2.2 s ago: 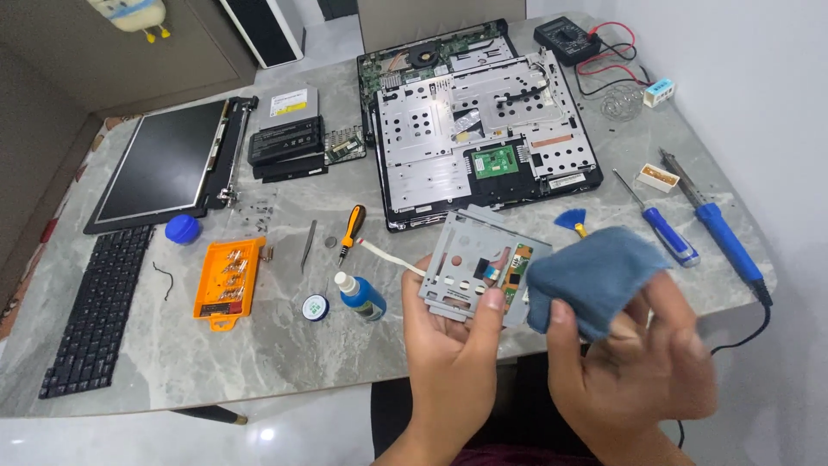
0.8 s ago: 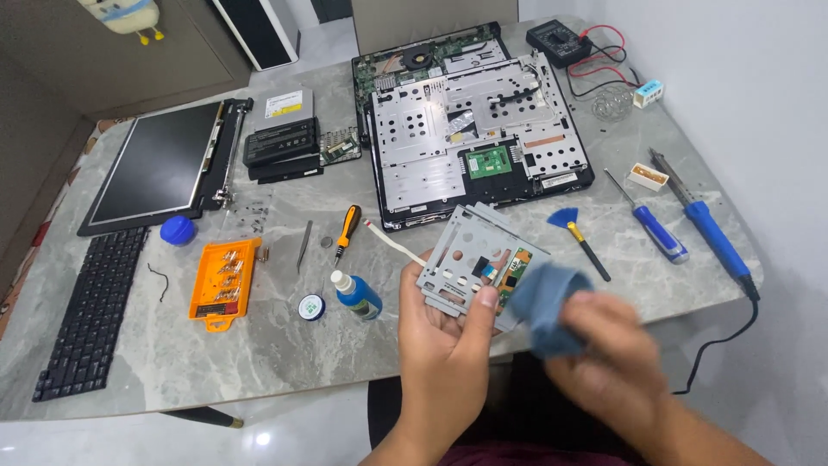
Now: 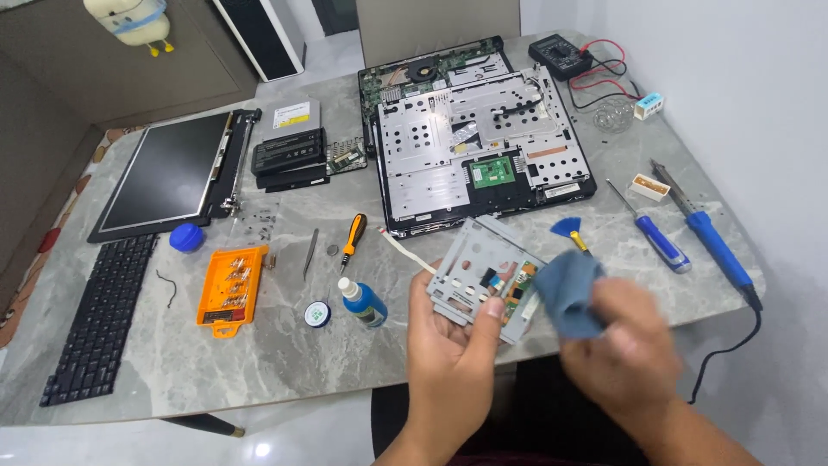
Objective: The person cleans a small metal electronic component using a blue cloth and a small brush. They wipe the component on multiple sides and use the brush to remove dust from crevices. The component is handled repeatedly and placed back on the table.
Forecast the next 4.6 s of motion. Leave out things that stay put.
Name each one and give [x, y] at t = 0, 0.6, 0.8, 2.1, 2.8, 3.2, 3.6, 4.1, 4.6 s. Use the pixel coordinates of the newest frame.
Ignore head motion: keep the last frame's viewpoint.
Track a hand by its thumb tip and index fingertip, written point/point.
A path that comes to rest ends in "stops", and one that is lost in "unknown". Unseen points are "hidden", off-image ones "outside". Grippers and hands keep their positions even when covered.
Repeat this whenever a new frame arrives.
small metal bracket with circuit board and ribbon cable: [485, 277] [489, 267] [496, 267] [510, 269] [493, 264] [494, 271] [504, 284] [499, 291] [486, 303]
blue cleaning cloth: [569, 293] [575, 277] [555, 280] [568, 272] [558, 297] [568, 321] [619, 301] [571, 274] [533, 285]
left hand: [496, 302]/[467, 263] [499, 307]/[468, 256] [508, 313]/[484, 257] [514, 313]/[516, 269] [497, 307]/[489, 264] [489, 306]/[480, 274] [477, 302]/[460, 255] [487, 290]/[487, 265] [485, 302]/[499, 274]
right hand: [570, 314]/[596, 327] [578, 283]/[685, 245] [557, 292]/[625, 307] [566, 273]/[610, 285] [546, 319]/[580, 328] [592, 316]/[654, 298] [669, 254]/[645, 253] [567, 295]/[656, 239] [520, 292]/[543, 257]

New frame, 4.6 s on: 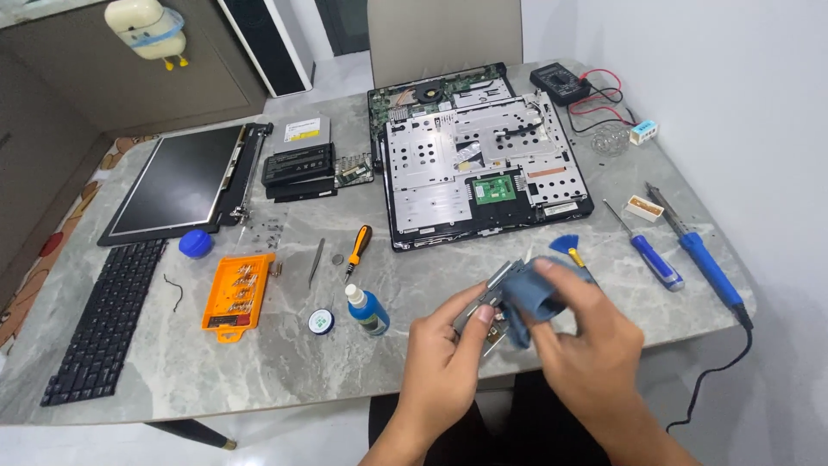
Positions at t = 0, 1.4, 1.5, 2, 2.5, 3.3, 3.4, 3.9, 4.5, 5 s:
small metal bracket with circuit board and ribbon cable: [489, 311] [489, 315] [488, 316] [505, 304] [485, 289] [488, 299] [470, 291] [471, 292] [447, 284] [417, 295]
blue cleaning cloth: [534, 295] [524, 285] [522, 292] [534, 284] [622, 267] [547, 288] [569, 281] [606, 278] [551, 281] [545, 273]
left hand: [488, 310]/[501, 284] [491, 314]/[504, 285] [491, 314]/[502, 282] [499, 315]/[509, 273] [460, 291]/[468, 266] [465, 293]/[470, 276] [454, 287]/[458, 272] [464, 276]/[463, 267] [440, 319]/[428, 265] [431, 323]/[398, 287]
right hand: [521, 302]/[544, 269] [510, 304]/[539, 267] [513, 306]/[541, 264] [522, 300]/[522, 295] [654, 259]/[678, 254] [551, 270]/[554, 262] [580, 260]/[582, 253] [616, 250]/[601, 248] [539, 280]/[539, 260] [546, 265]/[544, 259]

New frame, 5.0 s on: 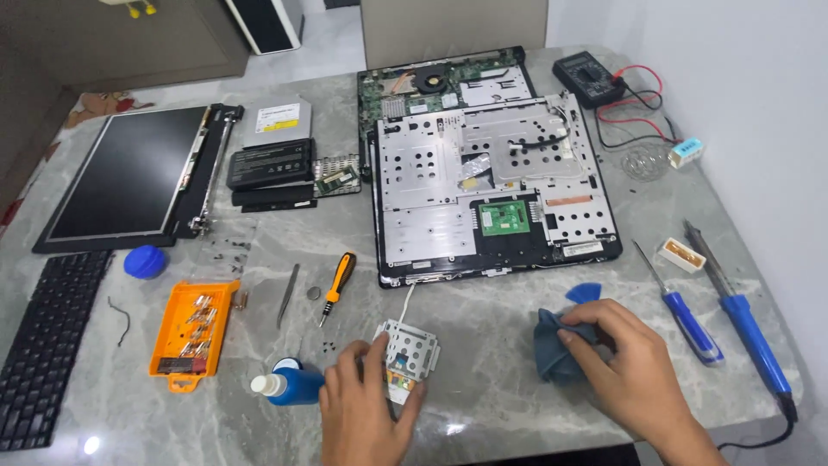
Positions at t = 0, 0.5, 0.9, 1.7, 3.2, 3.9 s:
small metal bracket with circuit board and ribbon cable: [405, 359] [393, 362] [381, 360] [275, 398] stops
blue cleaning cloth: [561, 346] [435, 289] [329, 230] [374, 364] [306, 449] [269, 410]
left hand: [420, 386]/[383, 337] [425, 384]/[388, 348] [415, 390]/[396, 351] [303, 443]/[224, 451] [290, 433]/[288, 423] [267, 436]/[261, 390]
right hand: [564, 336]/[561, 327] [443, 282]/[431, 280] [335, 221]/[325, 218] [362, 335]/[353, 330] [292, 421]/[277, 422] [296, 443]/[285, 429]

